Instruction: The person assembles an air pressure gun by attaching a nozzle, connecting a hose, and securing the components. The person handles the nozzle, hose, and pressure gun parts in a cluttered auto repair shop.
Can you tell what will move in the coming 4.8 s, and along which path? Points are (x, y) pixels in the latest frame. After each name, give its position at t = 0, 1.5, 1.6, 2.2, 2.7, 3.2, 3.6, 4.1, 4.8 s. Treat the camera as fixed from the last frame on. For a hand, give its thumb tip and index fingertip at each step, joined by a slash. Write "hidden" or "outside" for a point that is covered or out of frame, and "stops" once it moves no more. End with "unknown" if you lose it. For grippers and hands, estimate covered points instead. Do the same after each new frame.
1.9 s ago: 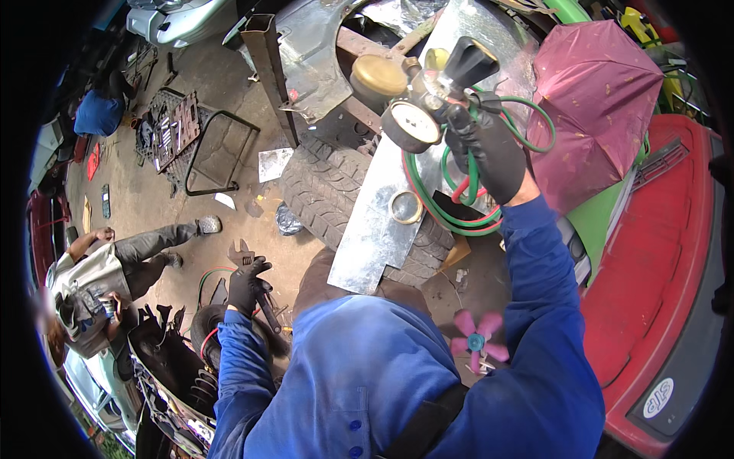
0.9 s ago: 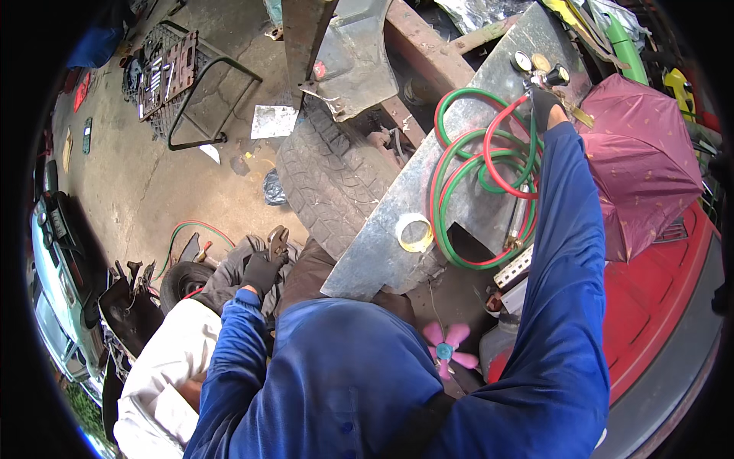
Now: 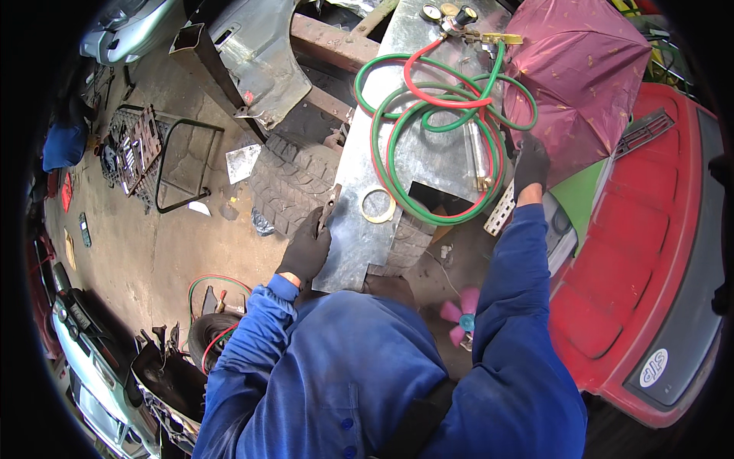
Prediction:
red and green twin hose: (439, 132) (439, 132) (439, 132) (428, 121) (426, 128) (431, 123) (445, 117) (439, 111) (445, 143)
adjustable wrench: (325, 215) (340, 235) stops
metal torch gun with curved nozzle: (477, 151) (378, 261) (373, 259) (238, 316) (273, 353) (249, 303) (257, 299) (248, 300) (272, 211)
left hand: (326, 229)/(320, 210) (379, 266)/(387, 257) (370, 259)/(380, 253) (242, 319)/(239, 317) (277, 359)/(274, 355) (255, 305)/(252, 302) (264, 300)/(261, 295) (269, 295)/(261, 293) (306, 212)/(311, 181)
right hand: (520, 133)/(520, 133) (373, 305)/(387, 270) (372, 307)/(383, 269) (503, 98)/(506, 94) (486, 94)/(495, 89) (495, 122)/(494, 108) (372, 88)/(386, 71) (339, 121)/(345, 115) (381, 220)/(372, 198)

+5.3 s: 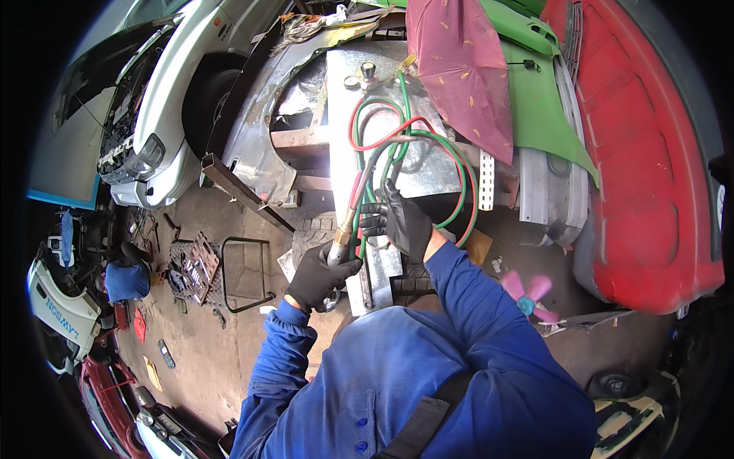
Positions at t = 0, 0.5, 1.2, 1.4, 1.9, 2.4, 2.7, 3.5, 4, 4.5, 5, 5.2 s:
red and green twin hose: (396, 161) (346, 187) (294, 245) (277, 308) (276, 301) (287, 302) (278, 323) (275, 312) (297, 284) (288, 288) (293, 285) (293, 284)
metal torch gun with curved nozzle: (337, 255) (322, 290) (189, 351) (196, 335) (257, 318) (242, 326) (232, 334) (233, 328) (242, 321) (244, 318) stops
left hand: (359, 264)/(354, 259) (343, 295)/(338, 288) (153, 354)/(153, 314) (162, 348)/(170, 315) (230, 308)/(241, 298) (213, 331)/(227, 308) (199, 340)/(213, 311) (200, 334)/(213, 304) (210, 324)/(226, 297) (211, 320)/(231, 293) stops
right hand: (385, 185)/(365, 196) (359, 105)/(346, 108) (315, 254)/(304, 238) (303, 327)/(299, 310) (297, 339)/(300, 329) (300, 355)/(305, 342) (294, 361)/(300, 353) (291, 357)/(300, 344) (305, 351)/(319, 333) (302, 353)/(315, 340) stops

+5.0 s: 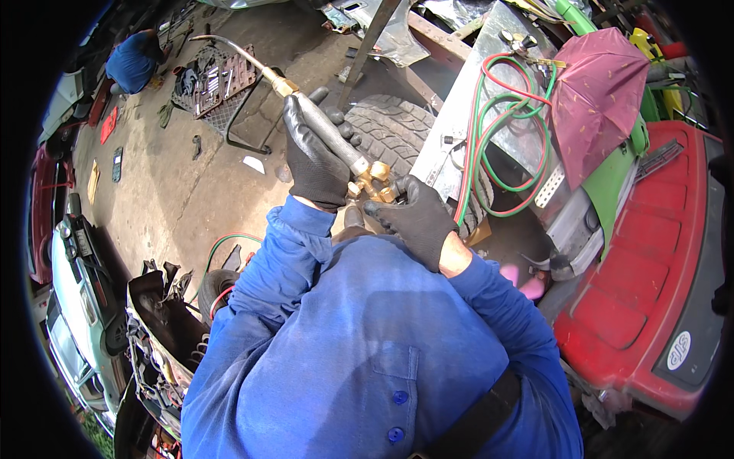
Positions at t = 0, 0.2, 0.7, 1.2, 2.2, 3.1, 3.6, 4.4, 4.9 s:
metal torch gun with curved nozzle: (327, 130) (328, 130) (330, 128) (332, 128) (330, 127) (295, 107) (282, 101) (291, 100) (302, 103)
left hand: (288, 102)/(328, 93) (287, 102)/(329, 94) (293, 98)/(333, 92) (293, 99)/(335, 93) (290, 99)/(330, 91) (251, 82)/(290, 67) (238, 77)/(281, 61) (243, 76)/(287, 56) (255, 75)/(303, 61)
right hand: (371, 206)/(387, 199) (368, 209)/(381, 205) (376, 208)/(382, 206) (373, 209)/(383, 203) (372, 202)/(377, 203) (396, 160)/(385, 160) (431, 108)/(417, 105) (375, 160)/(376, 151) (380, 170)/(380, 164)

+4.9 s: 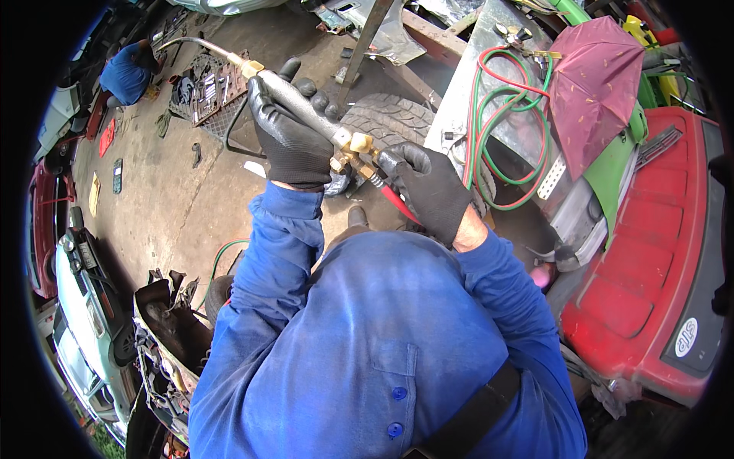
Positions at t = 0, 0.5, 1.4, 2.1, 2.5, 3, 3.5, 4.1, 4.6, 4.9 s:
red and green twin hose: (505, 124) (502, 124) (500, 124) (498, 122) (496, 122) (497, 125) (497, 125) (493, 121) (486, 119) (486, 121)
metal torch gun with curved nozzle: (302, 106) (301, 109) (304, 119) (297, 124) (299, 129) (299, 132) (295, 135) (291, 141) (301, 157) (302, 158)
left hand: (253, 80)/(300, 64) (253, 82)/(299, 67) (257, 92)/(303, 78) (251, 99)/(297, 84) (251, 105)/(295, 89) (250, 108)/(295, 91) (248, 112)/(290, 95) (248, 119)/(287, 102) (267, 131)/(302, 120) (268, 131)/(301, 122)
right hand: (382, 169)/(382, 162) (372, 163)/(375, 164) (369, 166)/(370, 167) (362, 187)/(364, 174) (363, 178)/(361, 174) (362, 181)/(361, 178) (361, 179)/(361, 177) (357, 180)/(353, 183) (352, 208)/(352, 194) (355, 215)/(357, 195)

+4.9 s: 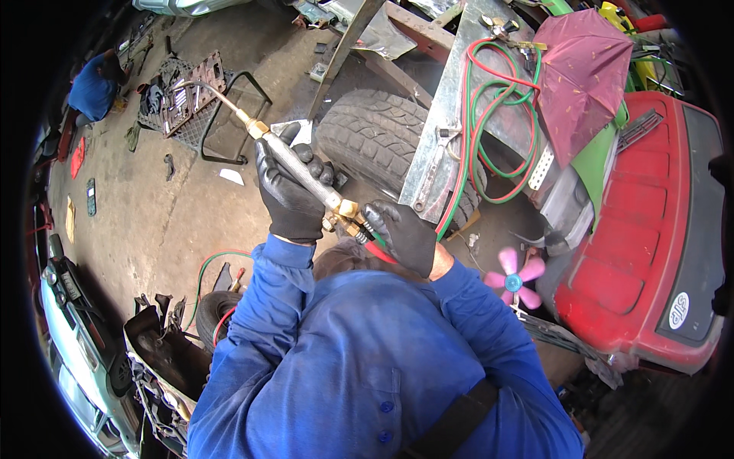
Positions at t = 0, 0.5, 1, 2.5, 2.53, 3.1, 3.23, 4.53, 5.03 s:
red and green twin hose: (494, 122) (501, 124) (502, 130) (493, 137) (491, 138) (502, 138) (506, 142) (490, 168) (472, 181)
adjustable wrench: (432, 166) (432, 166) (432, 166) (471, 160) (478, 167) (424, 200) (410, 215) (443, 329) (373, 292)
metal torch gun with curved nozzle: (299, 169) (309, 160) (323, 154) (302, 151) (300, 150) (336, 168) (334, 179) (328, 253) (314, 259)
left hand: (258, 141)/(295, 127) (267, 129)/(309, 117) (283, 118)/(327, 110) (308, 144)/(325, 127) (305, 141)/(325, 127) (331, 146)/(361, 151) (333, 162)/(364, 166) (362, 266)/(353, 258) (353, 270)/(351, 262)
right hand: (362, 227)/(361, 205) (367, 218)/(364, 203) (376, 211)/(366, 213) (459, 167)/(458, 163) (468, 175)/(468, 167) (406, 231)/(403, 208) (397, 246)/(391, 225) (419, 306)/(424, 283) (376, 295)/(390, 276)

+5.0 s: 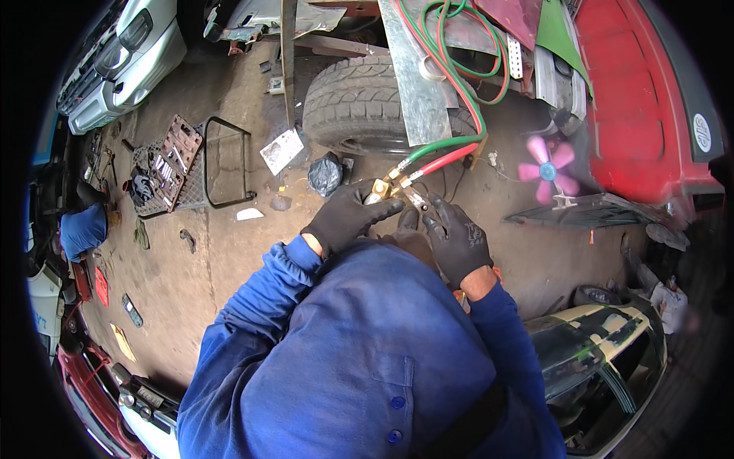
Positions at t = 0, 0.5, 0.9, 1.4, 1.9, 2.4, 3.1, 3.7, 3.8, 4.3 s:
red and green twin hose: (456, 75) (459, 76) (459, 73) (455, 73) (454, 69) (458, 74) (473, 67) (485, 69) (484, 68) (476, 68)
adjustable wrench: (427, 211) (425, 210) (420, 201) (419, 202) (412, 199) (443, 205) (434, 184) (416, 167) (423, 168) (417, 166)
metal torch gun with curved nozzle: (358, 216) (362, 227) (358, 211) (340, 229) (338, 228) (356, 207) (370, 190) (363, 181) (362, 180) (356, 183)
left hand: (399, 205)/(393, 203) (385, 193)/(379, 225) (394, 205)/(385, 200) (381, 204)/(373, 212) (376, 205)/(371, 216) (387, 202)/(380, 201) (399, 195)/(389, 195) (395, 184)/(385, 188) (393, 183)/(385, 186) (386, 185)/(380, 187)
right hand: (431, 223)/(435, 200) (419, 214)/(424, 183) (423, 210)/(428, 176) (426, 216)/(425, 186) (411, 204)/(407, 173) (424, 206)/(425, 195) (407, 174)/(407, 169) (405, 168)/(406, 153) (404, 166)/(407, 148) (395, 166)/(400, 148)

